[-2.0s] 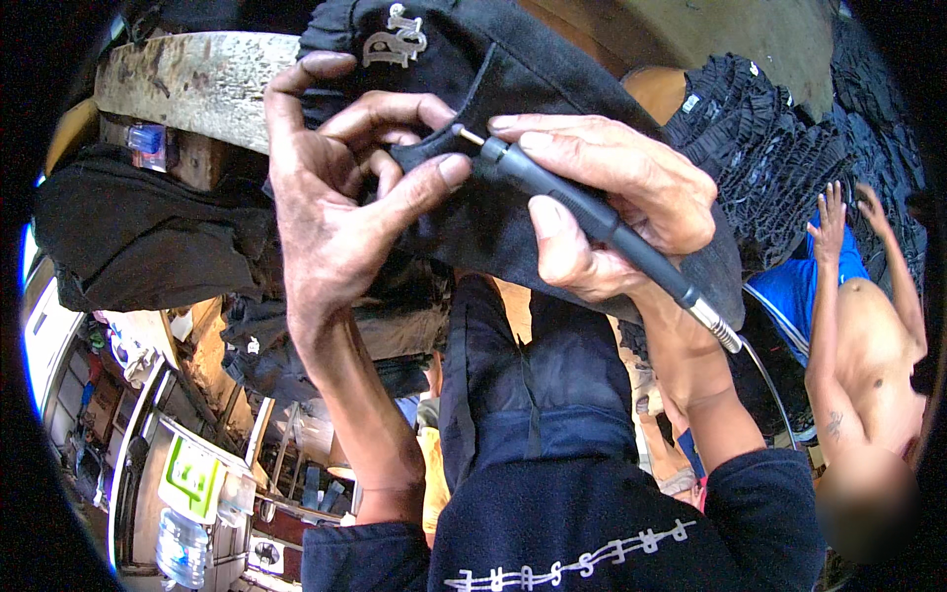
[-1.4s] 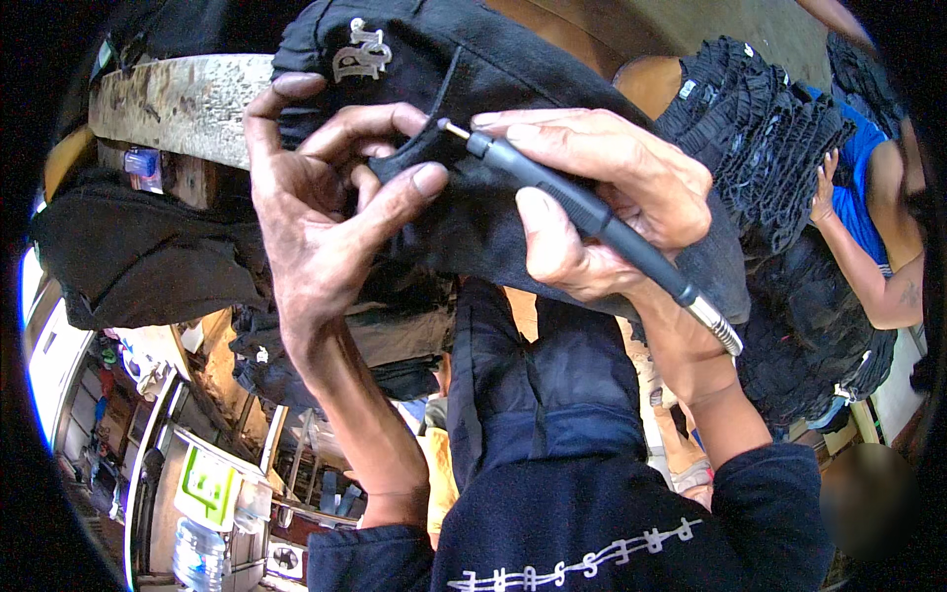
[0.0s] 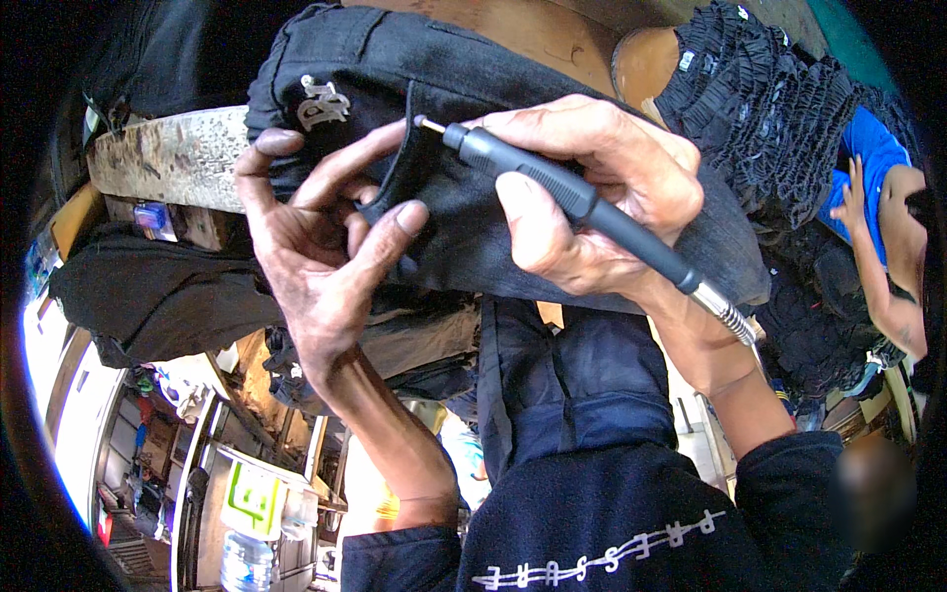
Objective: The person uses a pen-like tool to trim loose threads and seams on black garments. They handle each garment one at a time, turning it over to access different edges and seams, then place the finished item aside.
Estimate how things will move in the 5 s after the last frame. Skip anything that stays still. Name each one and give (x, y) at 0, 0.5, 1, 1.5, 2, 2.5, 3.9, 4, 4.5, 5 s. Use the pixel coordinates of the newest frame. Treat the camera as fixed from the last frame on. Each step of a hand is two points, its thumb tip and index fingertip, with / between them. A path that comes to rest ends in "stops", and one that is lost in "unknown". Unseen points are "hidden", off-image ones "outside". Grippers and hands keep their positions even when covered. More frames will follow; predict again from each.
pen-like rotary tool: (584, 204) (591, 192) (729, 212) (567, 133) (579, 222) (535, 186) (573, 192) (576, 187) (735, 175) (723, 163)
black shorts with white logo: (481, 192) (479, 188) (514, 175) (487, 156) (409, 165) (402, 183) (424, 193) (424, 193) (430, 177) (464, 121)
left hand: (421, 205)/(296, 131) (423, 206)/(302, 128) (441, 196)/(221, 173) (331, 163)/(265, 113) (378, 73)/(220, 56) (347, 76)/(205, 73) (344, 78)/(207, 72) (344, 77)/(208, 71) (330, 55)/(267, 72) (396, 11)/outside
right hand: (508, 170)/(500, 118) (511, 147)/(500, 99) (691, 127)/(677, 88) (470, 110)/(516, 44) (505, 185)/(481, 140) (462, 154)/(428, 120) (504, 157)/(474, 117) (504, 151)/(474, 111) (667, 74)/(640, 44) (629, 108)/(652, 68)

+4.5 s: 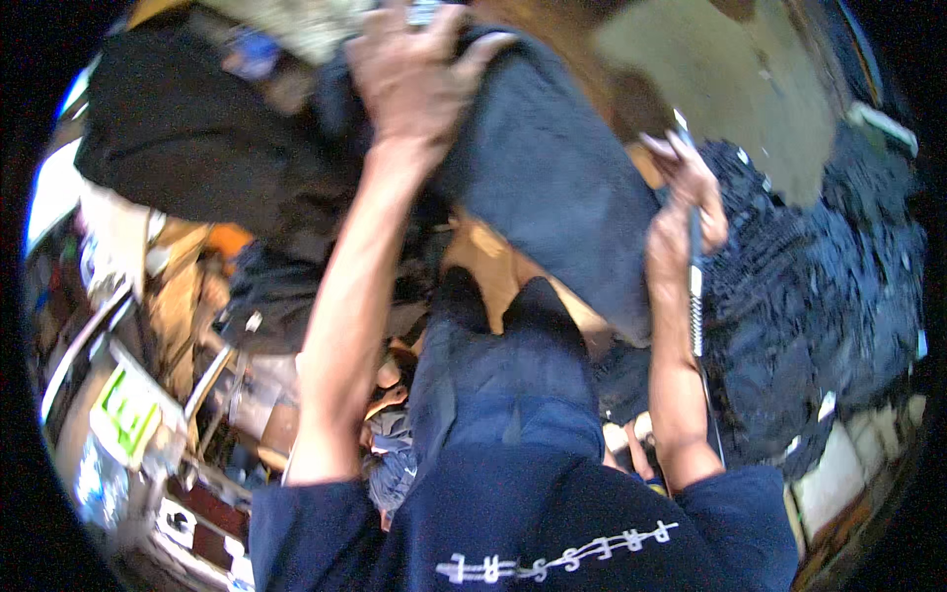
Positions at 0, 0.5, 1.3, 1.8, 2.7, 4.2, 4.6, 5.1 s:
pen-like rotary tool: (695, 229) (686, 233) (682, 243) (686, 245) (635, 338) stops
black shorts with white logo: (518, 155) (539, 137) (511, 154) (542, 187) (543, 216) (547, 226) (548, 223) (529, 209)
left hand: (510, 46)/(469, 24) (555, 50)/outside (593, 239)/(486, 213) (583, 278)/(519, 228) (568, 285)/(535, 263) (570, 285)/(532, 260) (566, 284)/(530, 258) (543, 270)/(528, 264)
right hand: (679, 163)/(670, 143) (641, 178)/(666, 161) (624, 205)/(658, 177) (633, 202)/(658, 178) (612, 311)/(617, 298) stops

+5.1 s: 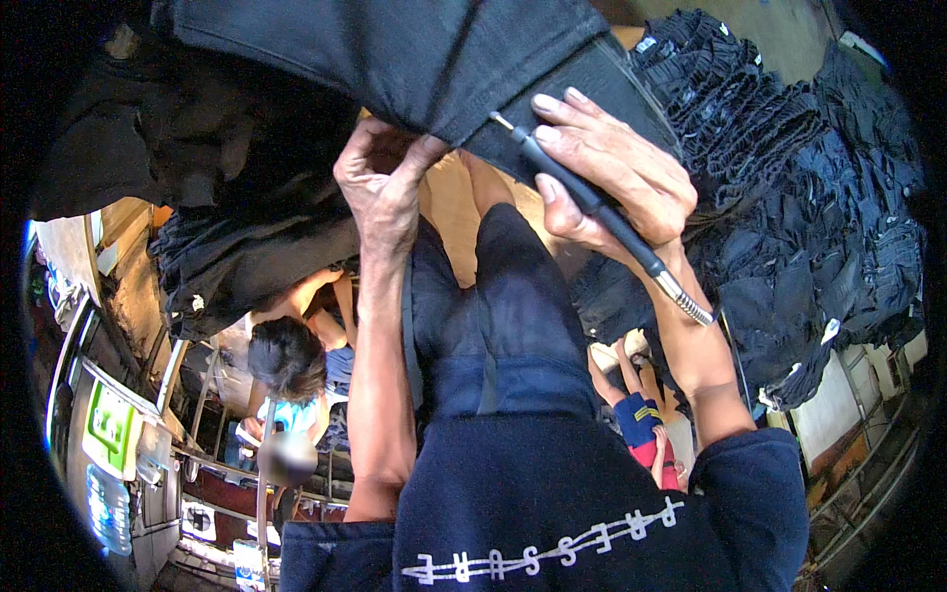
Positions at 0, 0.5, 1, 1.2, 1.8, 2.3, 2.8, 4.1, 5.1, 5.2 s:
pen-like rotary tool: (590, 203) (582, 210) (588, 203) (591, 201) (598, 193) (602, 184) (609, 174) (744, 197) (702, 154) (705, 165)
black shorts with white logo: (400, 52) (401, 53) (406, 52) (406, 51) (402, 50) (396, 49) (392, 47) outside outside outside
left hand: (437, 135)/(412, 130) (441, 136)/(416, 128) (440, 136)/(414, 124) (439, 140)/(414, 124) (439, 138)/(416, 122) (434, 142)/(410, 123) (429, 143)/(406, 120) (382, 202)/(340, 149) outside (182, 10)/(186, 12)
right hand: (546, 168)/(547, 138) (536, 174)/(534, 144) (545, 163)/(543, 135) (548, 161)/(548, 130) (557, 151)/(564, 118) (562, 143)/(573, 114) (570, 132)/(584, 97) (745, 105)/(711, 79) (647, 99)/(674, 90) (647, 109)/(673, 100)

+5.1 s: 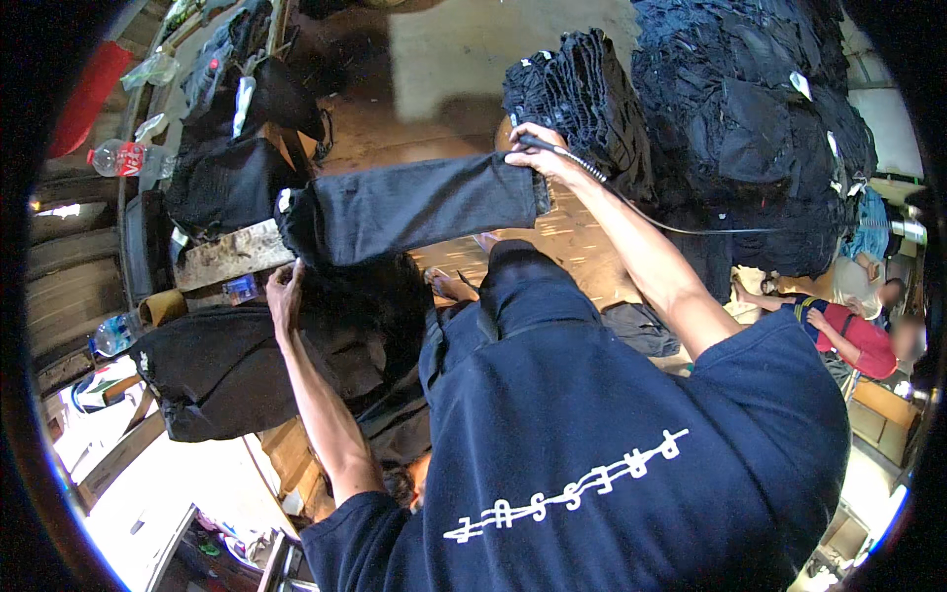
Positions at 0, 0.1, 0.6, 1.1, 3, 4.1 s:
pen-like rotary tool: (550, 148) (557, 149) (681, 59) (486, 190) (379, 226) (377, 219)
black shorts with white logo: (400, 210) (404, 209) (542, 161) (382, 208) (355, 212) (356, 203)
left hand: (300, 262)/(300, 267) (306, 269)/(304, 273) (468, 184)/(457, 186) (328, 201)/(290, 211) (356, 247)/(319, 246) (357, 239)/(313, 245)
right hand: (510, 160)/(515, 144) (514, 163)/(519, 147) (653, 32)/(660, 28) (468, 212)/(455, 187) (369, 236)/(355, 228) (365, 227)/(353, 220)

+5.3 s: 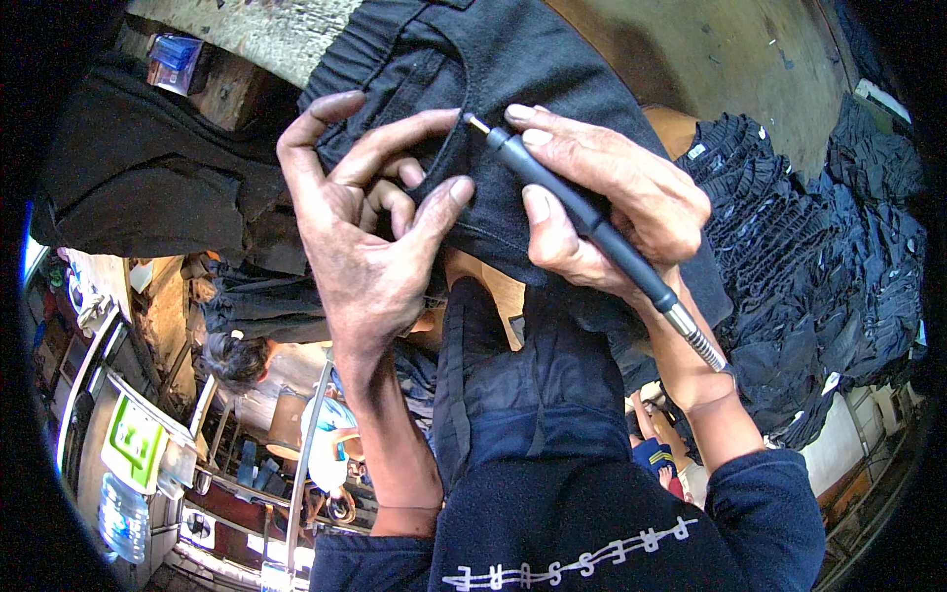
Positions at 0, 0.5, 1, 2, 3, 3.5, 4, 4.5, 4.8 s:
pen-like rotary tool: (589, 219) (592, 211) (595, 198) (593, 202) (591, 223) (583, 231) (740, 298) (690, 312) (656, 334)
black shorts with white logo: (540, 96) (538, 90) (541, 82) (534, 92) (538, 102) (536, 110) (591, 211) (589, 164) (491, 139)
left hand: (469, 178)/(358, 100) (470, 181)/(361, 100) (470, 182)/(364, 99) (472, 181)/(365, 97) (465, 183)/(335, 90) (462, 181)/(332, 91) (490, 139)/(283, 41) (516, 124)/(475, 65) (361, 111)/(332, 32)
right hand: (536, 178)/(538, 132) (537, 171)/(543, 125) (544, 158)/(546, 108) (539, 163)/(541, 116) (536, 196)/(533, 145) (527, 203)/(519, 155) (708, 242)/(727, 214) (645, 273)/(692, 252) (593, 273)/(647, 251)

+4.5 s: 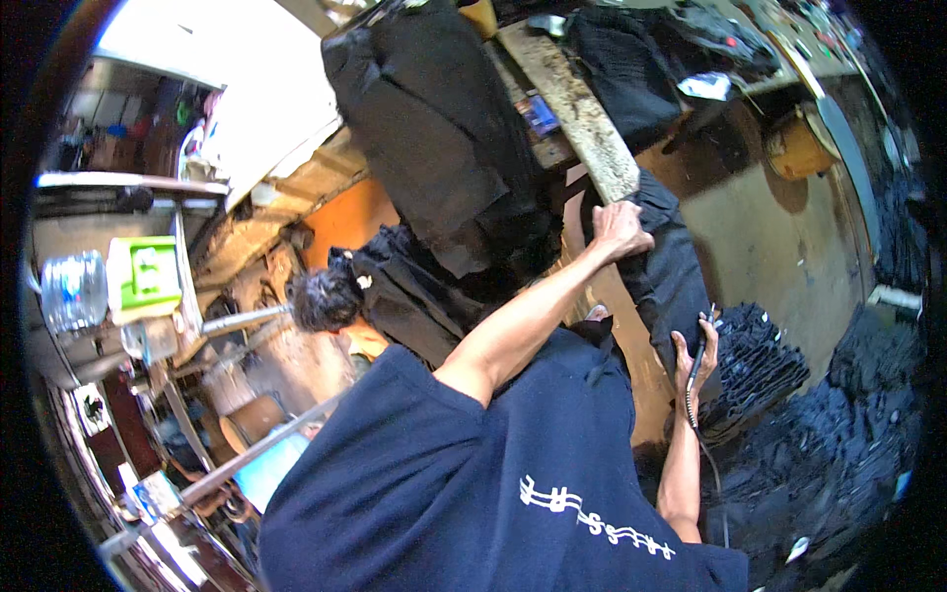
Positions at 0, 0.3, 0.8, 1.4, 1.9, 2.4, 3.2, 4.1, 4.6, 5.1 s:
pen-like rotary tool: (698, 360) (683, 340) (698, 332) (704, 357) (692, 389) (688, 388) (691, 385) (689, 386) (691, 385) (708, 378)
black shorts with white logo: (666, 266) (645, 231) (651, 241) (652, 276) (658, 306) (656, 312) (654, 317) (653, 316) (653, 315) (647, 310)
left hand: (645, 238)/(636, 212) (616, 199)/(613, 169) (645, 211)/(616, 160) (671, 346)/(643, 318) (651, 350)/(636, 316) (651, 351)/(632, 316) (650, 353)/(631, 314) (649, 353)/(632, 314) (651, 354)/(635, 324) (638, 347)/(632, 337)
right hand: (677, 334)/(703, 321) (659, 308)/(685, 292) (666, 307)/(687, 292) (697, 336)/(700, 320) (682, 375)/(685, 360) (675, 376)/(680, 361) (683, 370)/(687, 358) (681, 373)/(683, 361) (683, 372)/(687, 359) (700, 363)/(705, 349)

